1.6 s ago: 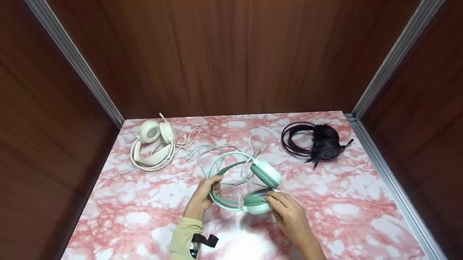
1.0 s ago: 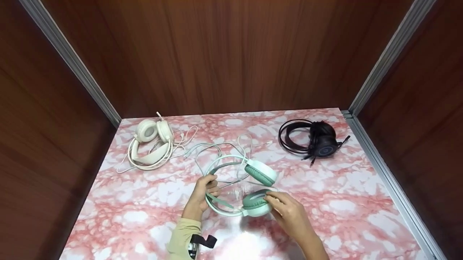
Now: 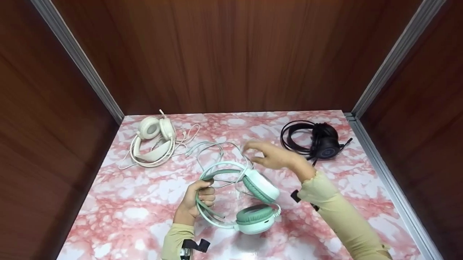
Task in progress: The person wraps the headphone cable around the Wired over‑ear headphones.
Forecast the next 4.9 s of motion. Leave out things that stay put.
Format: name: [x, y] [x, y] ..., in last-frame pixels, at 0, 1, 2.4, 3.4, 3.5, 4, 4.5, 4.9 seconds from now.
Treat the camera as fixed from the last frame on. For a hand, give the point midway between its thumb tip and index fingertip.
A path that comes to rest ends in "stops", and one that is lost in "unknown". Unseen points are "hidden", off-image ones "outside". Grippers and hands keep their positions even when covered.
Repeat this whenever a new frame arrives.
mint green headphones: [239, 198] [221, 159] [232, 187] [228, 169] [219, 163] [206, 149] [207, 152] [207, 157]
left hand: [212, 184] [202, 174] [204, 177] [204, 163] [200, 162] [183, 165] stops
right hand: [250, 156] [253, 195] [265, 154] [266, 147] [266, 153] [264, 193] [259, 201] [262, 202]

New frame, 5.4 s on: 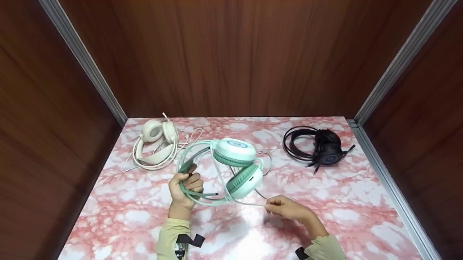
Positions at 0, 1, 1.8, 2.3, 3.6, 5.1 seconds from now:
mint green headphones: [221, 171] [241, 192] [235, 188] [215, 158] [224, 205] [224, 156]
left hand: [192, 172] [214, 184] [219, 174] [192, 170] [191, 182] [201, 171]
right hand: [271, 207] [272, 167] [275, 160] [263, 189] [269, 181] [261, 202]

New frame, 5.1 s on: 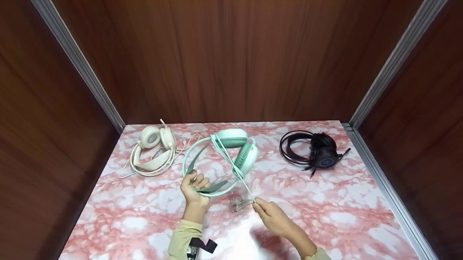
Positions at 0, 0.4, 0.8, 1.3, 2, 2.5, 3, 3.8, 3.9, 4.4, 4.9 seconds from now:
mint green headphones: [221, 160] [215, 161] [217, 176] [231, 209] [228, 182] [225, 170] [231, 175] [239, 182] [239, 183] [242, 182] [250, 169]
left hand: [198, 176] [193, 174] [190, 174] [205, 188] [210, 173] [202, 175] [207, 185] [214, 189] [215, 189] [220, 184] [211, 181]
right hand: [258, 206] [261, 208] [267, 200] [261, 173] [264, 157] [254, 175] [255, 185] [265, 182] [266, 182] [269, 182] [275, 172]

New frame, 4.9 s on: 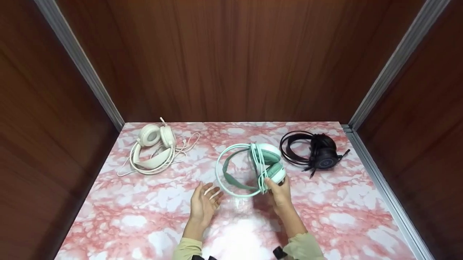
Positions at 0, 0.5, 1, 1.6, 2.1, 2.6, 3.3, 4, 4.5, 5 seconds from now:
mint green headphones: [251, 169] [254, 148] stops
white headphones: [153, 149] [153, 149] [153, 149] [153, 149] [153, 149] [153, 149] [153, 149] [156, 148] [156, 155] [173, 168]
left hand: [212, 180] [222, 192] [227, 197] [231, 197] [229, 202] [217, 206] [144, 160] [153, 163] [154, 165] [157, 182]
right hand: [275, 171] [277, 149] [276, 145] [278, 144] [283, 169] [278, 193] [261, 201] [265, 202] [270, 201] [260, 202]

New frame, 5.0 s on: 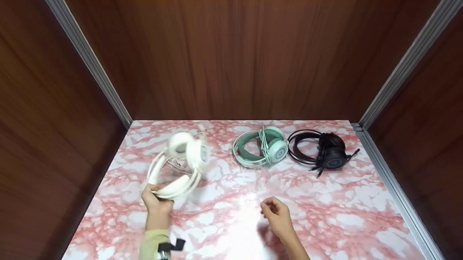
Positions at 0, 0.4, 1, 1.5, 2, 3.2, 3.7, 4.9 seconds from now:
white headphones: [178, 166] [215, 180] [237, 193] [228, 160] [212, 161] [197, 169] [221, 209] [220, 157]
left hand: [162, 180] [190, 195] [206, 196] [204, 179] [191, 178] [179, 161] [203, 177] [193, 161]
right hand: [265, 201] [265, 189] unknown

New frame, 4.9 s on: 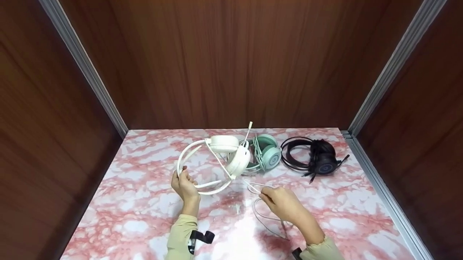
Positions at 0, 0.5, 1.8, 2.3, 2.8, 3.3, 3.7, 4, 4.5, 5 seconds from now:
white headphones: [215, 162] [200, 162] [203, 200] [221, 173] [209, 160] [184, 155] [172, 156] [171, 157] [168, 157] [164, 155]
left hand: [189, 168] [178, 168] [197, 171] [193, 164] [180, 162] [158, 161] [151, 166] [150, 166] [145, 165] [143, 162]
right hand: [266, 196] [275, 197] [285, 146] [267, 169] [266, 187] [279, 196] [280, 205] [273, 204] [280, 209] [293, 203]

